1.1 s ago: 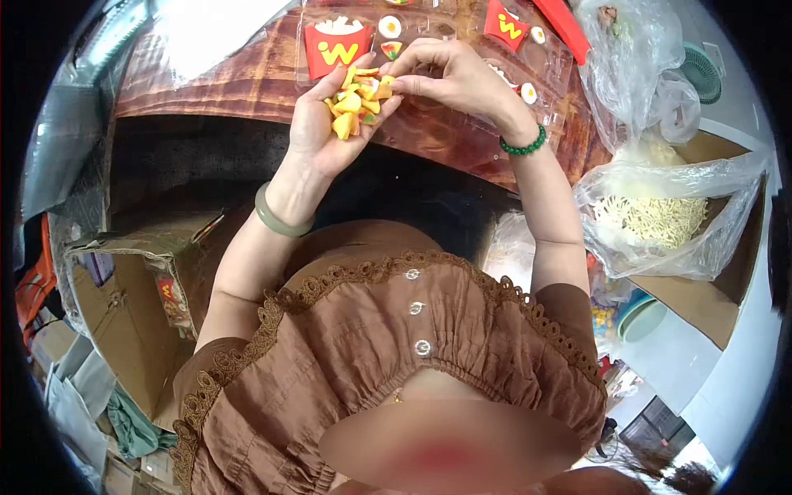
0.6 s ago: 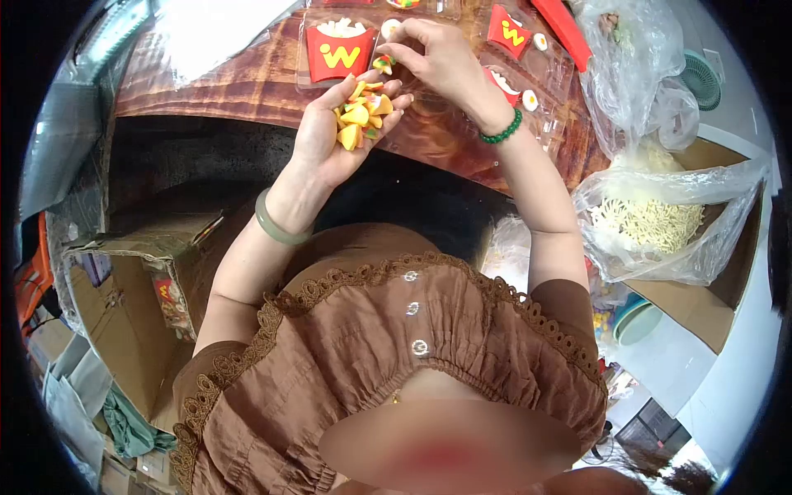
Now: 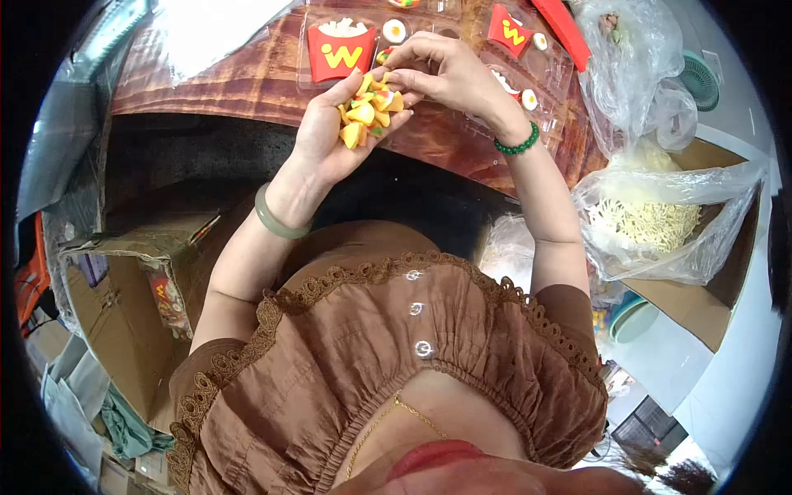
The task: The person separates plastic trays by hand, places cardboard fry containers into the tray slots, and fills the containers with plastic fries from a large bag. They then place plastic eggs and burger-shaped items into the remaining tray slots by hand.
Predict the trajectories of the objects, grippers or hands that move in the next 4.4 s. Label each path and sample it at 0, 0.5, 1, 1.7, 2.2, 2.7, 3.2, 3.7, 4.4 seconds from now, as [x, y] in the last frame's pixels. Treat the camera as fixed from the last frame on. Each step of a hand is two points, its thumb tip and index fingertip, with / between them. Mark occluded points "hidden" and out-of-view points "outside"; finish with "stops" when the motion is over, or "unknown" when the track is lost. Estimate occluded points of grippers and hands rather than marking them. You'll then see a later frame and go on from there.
handful of toy pizza slices: [366, 110] [368, 116] [350, 123] [351, 116] [359, 112] [355, 125] [356, 122] [359, 122] [376, 120]
toy pizza slice: [387, 79] [405, 59] [394, 73] [382, 67] [393, 60] [404, 53] stops
toy pizza slice: hidden hidden hidden hidden [379, 88] [392, 76] [389, 74] [395, 76] hidden
left hand: [353, 72]/[392, 69] [360, 73]/[403, 74] [341, 82]/[378, 80] [340, 75]/[375, 73] [346, 69]/[387, 63] [343, 84]/[376, 82] [342, 82]/[377, 75] [350, 81]/[383, 76] [377, 74]/[409, 79]
right hand: [394, 73]/[390, 67] [414, 53]/[406, 53] [397, 66]/[388, 57] [387, 64]/[383, 54] [392, 95]/[389, 79] [402, 84]/[405, 76] [405, 83]/[403, 75] [419, 87]/[418, 76] [426, 84]/[421, 77]

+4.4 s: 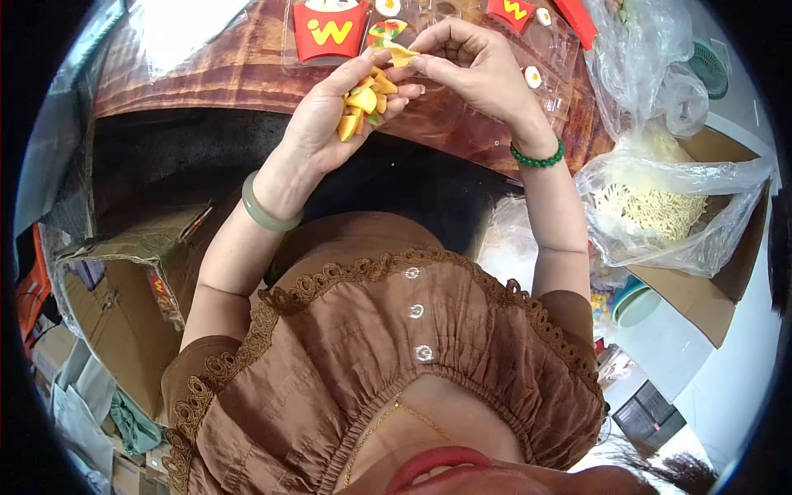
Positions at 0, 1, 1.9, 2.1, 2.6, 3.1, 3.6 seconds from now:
handful of toy pizza slices: [364, 101] [356, 97] [443, 81] [480, 53] [481, 15] [496, 17] [486, 12]
toy pizza slice: [402, 56] [399, 40] hidden hidden hidden hidden hidden
toy pizza slice: hidden hidden [483, 50] [563, 30] [552, 31] [547, 31] [542, 32]
toy pizza slice: hidden hidden hidden hidden hidden [527, 20] [551, 29]
left hand: [362, 51]/[399, 56] [341, 49]/[387, 53] [453, 36]/[479, 51] [493, 21]/[515, 35] outside/[509, 4] outside/[523, 9] outside/[515, 5]
right hand: [418, 61]/[412, 53] [408, 47]/[407, 26] [496, 52]/[491, 47] [561, 37]/[560, 31] [555, 38]/[558, 33] [544, 31]/[544, 27] [549, 41]/[549, 30]

